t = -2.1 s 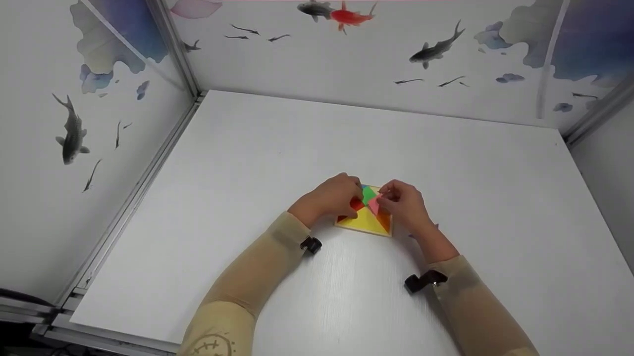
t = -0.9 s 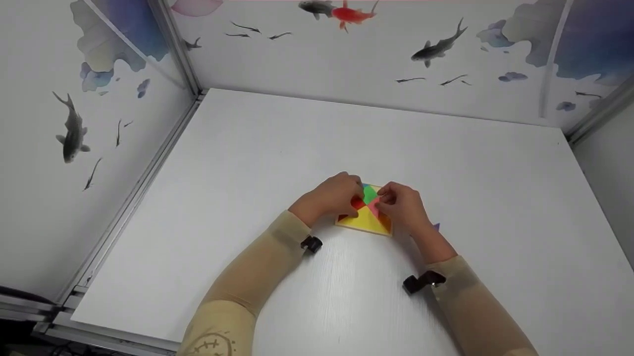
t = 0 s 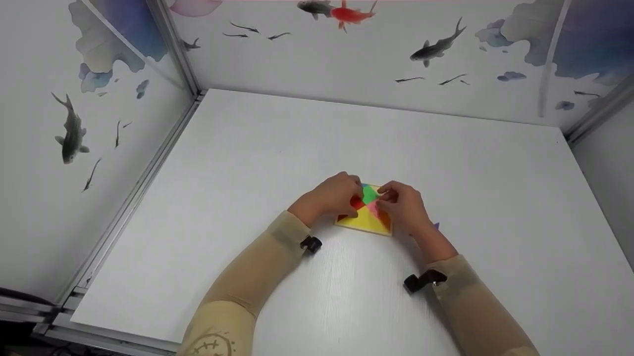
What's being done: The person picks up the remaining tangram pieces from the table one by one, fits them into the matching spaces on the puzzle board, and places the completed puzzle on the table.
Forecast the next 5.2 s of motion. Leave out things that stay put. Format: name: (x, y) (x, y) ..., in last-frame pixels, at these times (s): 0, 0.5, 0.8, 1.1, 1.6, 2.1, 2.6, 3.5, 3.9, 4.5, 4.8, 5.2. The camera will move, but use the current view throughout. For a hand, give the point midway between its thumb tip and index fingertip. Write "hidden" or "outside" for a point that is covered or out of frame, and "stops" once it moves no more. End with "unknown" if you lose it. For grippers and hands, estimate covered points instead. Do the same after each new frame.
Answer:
purple triangle tangram piece: (435, 226) (435, 226) (435, 226) (435, 226) (435, 226) (435, 226) (425, 230) (420, 212) (417, 208) (417, 207) (415, 203) (414, 200)
right hand: (382, 199) (378, 202) (378, 200) (388, 195) (411, 203) (417, 221) (421, 223) (421, 214) (420, 211) (418, 212) (417, 208) (422, 200)

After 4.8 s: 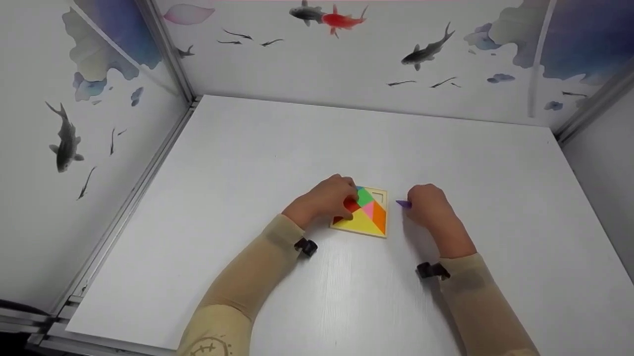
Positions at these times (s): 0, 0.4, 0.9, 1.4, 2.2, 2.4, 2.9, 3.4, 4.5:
purple triangle tangram piece: (406, 204) (406, 201) (405, 194) (399, 192) (384, 193) (381, 191) stops
right hand: (411, 210) (417, 201) (411, 192) (404, 185) (390, 189) (385, 186) stops

